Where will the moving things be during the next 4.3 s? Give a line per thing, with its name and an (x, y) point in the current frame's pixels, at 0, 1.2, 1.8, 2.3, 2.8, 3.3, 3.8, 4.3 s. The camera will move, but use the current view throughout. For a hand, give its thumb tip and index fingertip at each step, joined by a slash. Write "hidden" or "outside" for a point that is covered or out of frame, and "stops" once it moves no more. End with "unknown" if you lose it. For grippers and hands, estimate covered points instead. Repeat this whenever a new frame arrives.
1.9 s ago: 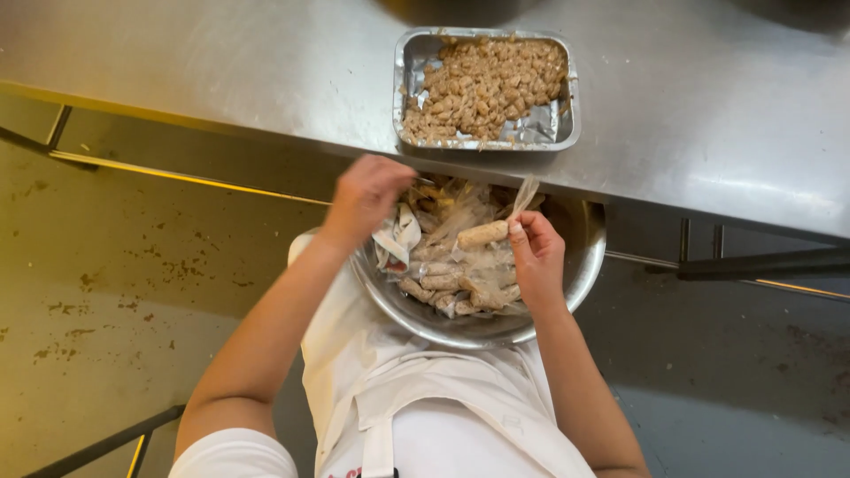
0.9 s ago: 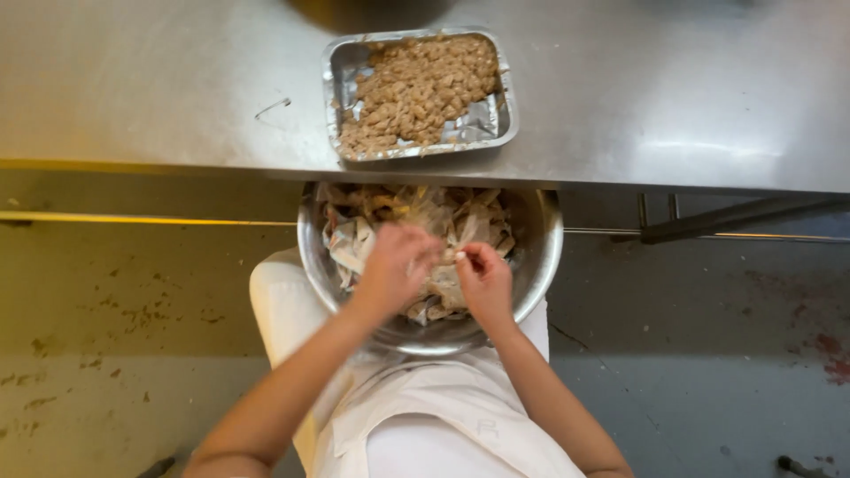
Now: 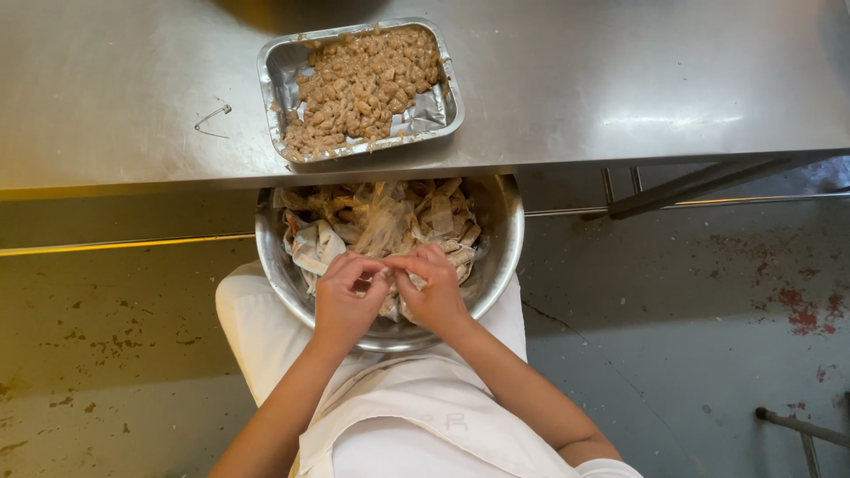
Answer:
small filled clear plastic bag: hidden (384, 238) (435, 293) (411, 298) (410, 294) (484, 262) (400, 257) (401, 278)
left hand: (385, 276)/(387, 272) (394, 255)/(352, 199) (435, 308)/(430, 301) (378, 219)/(390, 231) (403, 288)/(401, 281) (314, 146)/(340, 112) (394, 257)/(407, 269) (393, 270)/(392, 263)
right hand: (395, 267)/(385, 264) (402, 227)/(386, 214) (435, 285)/(435, 282) (412, 280)/(403, 292) (413, 282)/(409, 295) (484, 259)/(472, 273) (400, 243)/(395, 241) (402, 268)/(402, 267)

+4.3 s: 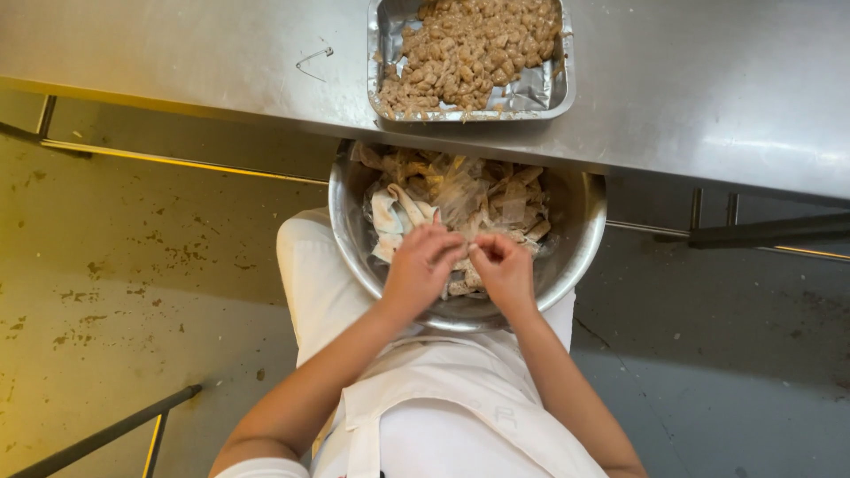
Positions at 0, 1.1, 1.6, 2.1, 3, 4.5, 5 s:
white patterned cloth: (397, 219) (397, 219) (397, 219) (440, 276) (408, 233) stops
small filled clear plastic bag: (466, 259) (459, 282) (465, 280) (465, 275) hidden hidden hidden
small filled clear plastic bag: hidden hidden hidden hidden (522, 218) (479, 261) (485, 233)
left hand: (461, 250)/(462, 242) (454, 275)/(456, 272) (466, 257)/(468, 254) (463, 250)/(461, 245) (483, 133)/(501, 75) (320, 90)/(297, 50) (433, 193)/(454, 190)
right hand: (468, 249)/(468, 248) (464, 269)/(470, 263) (469, 269)/(461, 267) (466, 258)/(461, 265) (525, 208)/(521, 219) (481, 265)/(470, 276) (500, 216)/(494, 214)

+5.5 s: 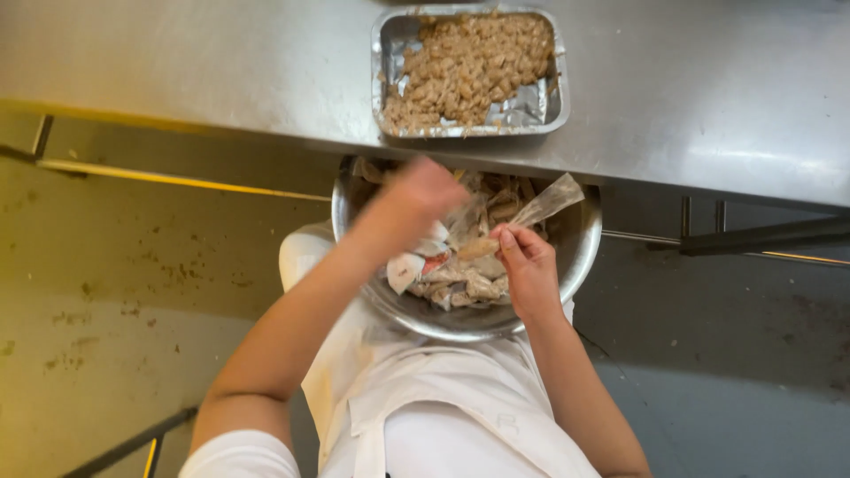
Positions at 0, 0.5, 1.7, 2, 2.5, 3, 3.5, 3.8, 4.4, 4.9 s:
white patterned cloth: (417, 256) (417, 256) (417, 256) (417, 256) (417, 256) (442, 245) (441, 255) (402, 227) stops
small filled clear plastic bag: (483, 246) (471, 242) (462, 285) (464, 282) (472, 286) (478, 289) hidden hidden hidden hidden
small filled clear plastic bag: hidden hidden hidden hidden hidden hidden hidden (492, 219) (517, 256) (484, 288)
left hand: (463, 200)/(459, 209) (484, 254)/(485, 209) (461, 275)/(460, 275) (462, 280)/(457, 279) (454, 280)/(454, 278) (444, 257)/(447, 248) (431, 231)/(426, 242) (446, 263)/(458, 241) (503, 248)/(509, 237) (453, 190)/(461, 211)
right hand: (503, 233)/(495, 232) (474, 248)/(471, 253) (469, 272)/(469, 262) (468, 270)/(472, 259) (462, 280)/(457, 270) (476, 269)/(469, 269) (450, 272)/(445, 275) (501, 221)/(492, 201) (512, 245)/(514, 243) (485, 273)/(476, 279)

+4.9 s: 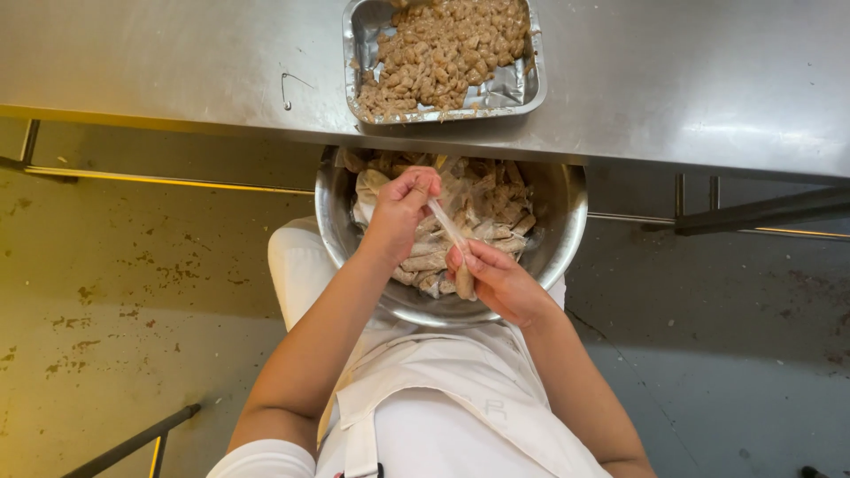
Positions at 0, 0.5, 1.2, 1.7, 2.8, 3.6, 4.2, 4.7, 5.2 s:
white patterned cloth: (371, 197) (371, 197) (371, 197) (371, 197) (371, 197) (371, 197) (371, 197) (377, 209) (407, 240)
small filled clear plastic bag: (462, 270) (454, 243) (455, 248) (463, 235) (458, 241) (443, 265) (450, 266) (451, 269) hidden
left hand: (428, 172)/(437, 193) (452, 210)/(468, 222) (305, 110)/(292, 73) (379, 171)/(392, 167) (462, 228)/(467, 234) (432, 257)/(432, 256) (426, 260)/(428, 258) (418, 232)/(422, 222) (392, 208)/(403, 195)
right hand: (462, 255)/(453, 261) (452, 255)/(447, 253) (459, 255)/(446, 261) (477, 214)/(467, 218) (453, 235)/(452, 236) (446, 256)/(443, 250) (445, 260)/(434, 253) (450, 245)/(439, 249) (439, 248)/(432, 255)

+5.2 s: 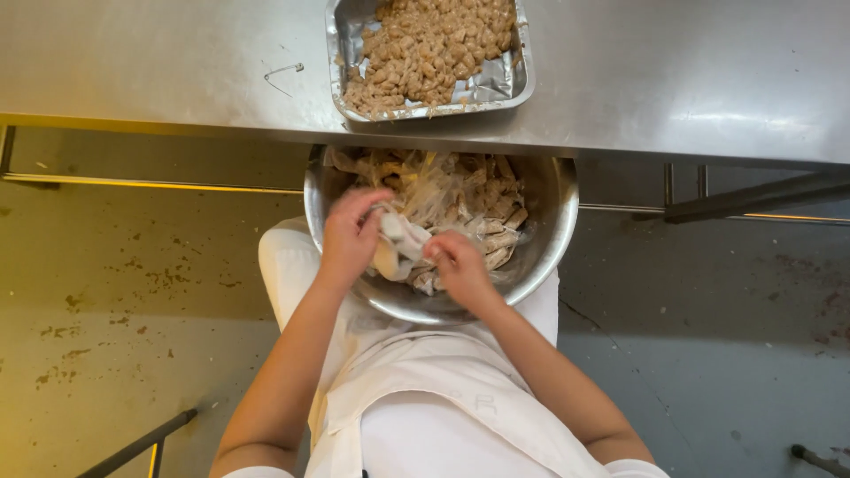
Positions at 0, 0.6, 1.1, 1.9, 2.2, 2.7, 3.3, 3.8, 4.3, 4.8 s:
white patterned cloth: (400, 242) (380, 233) (380, 233) (380, 233) (380, 233) (380, 233) (380, 233) (380, 233) (398, 239) (423, 267)
small filled clear plastic bag: hidden (490, 217) (479, 242) (460, 266) (533, 252) (430, 227) (439, 248) (432, 270) (437, 281) hidden
left hand: (382, 209)/(393, 196) (455, 154)/(462, 118) (487, 184)/(499, 195) (456, 265)/(447, 261) (388, 114)/(383, 120) (440, 236)/(436, 223) (436, 255)/(433, 241) (423, 264)/(429, 258) (414, 228)/(416, 222) (429, 241)/(433, 252)
right hand: (432, 248)/(425, 255) (497, 206)/(494, 205) (495, 221)/(486, 219) (460, 267)/(459, 270) (537, 250)/(522, 264) (437, 229)/(441, 233) (439, 245)/(438, 241) (436, 264)/(436, 254) (436, 260)/(426, 262) (432, 259)/(426, 261)

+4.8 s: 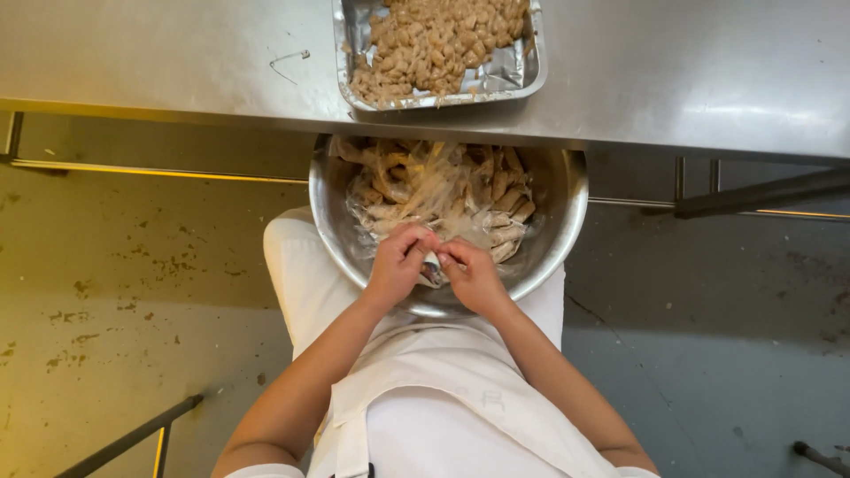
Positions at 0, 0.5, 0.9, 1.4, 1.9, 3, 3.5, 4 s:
open metal safety pin: (287, 62) (287, 62) (287, 62) (287, 62) (287, 62) (287, 62) (287, 62) (285, 100)
white patterned cloth: (430, 263) (383, 218) stops
small filled clear plastic bag: hidden (481, 195) (494, 178) (467, 259) (469, 252) (453, 227) (414, 257) (458, 214)
left hand: (437, 236)/(441, 248) (431, 249)/(443, 233) (451, 204)/(459, 188) (451, 169)/(460, 187) (458, 242)/(465, 223) (451, 223)/(465, 229) (381, 155)/(388, 151) (274, 119)/(286, 115)
right hand: (440, 254)/(433, 256) (489, 197)/(474, 177) (509, 184)/(509, 182) (472, 233)/(464, 241) (455, 231)/(446, 247) (441, 218)/(446, 218) (429, 241)/(421, 241) (481, 200)/(473, 205)

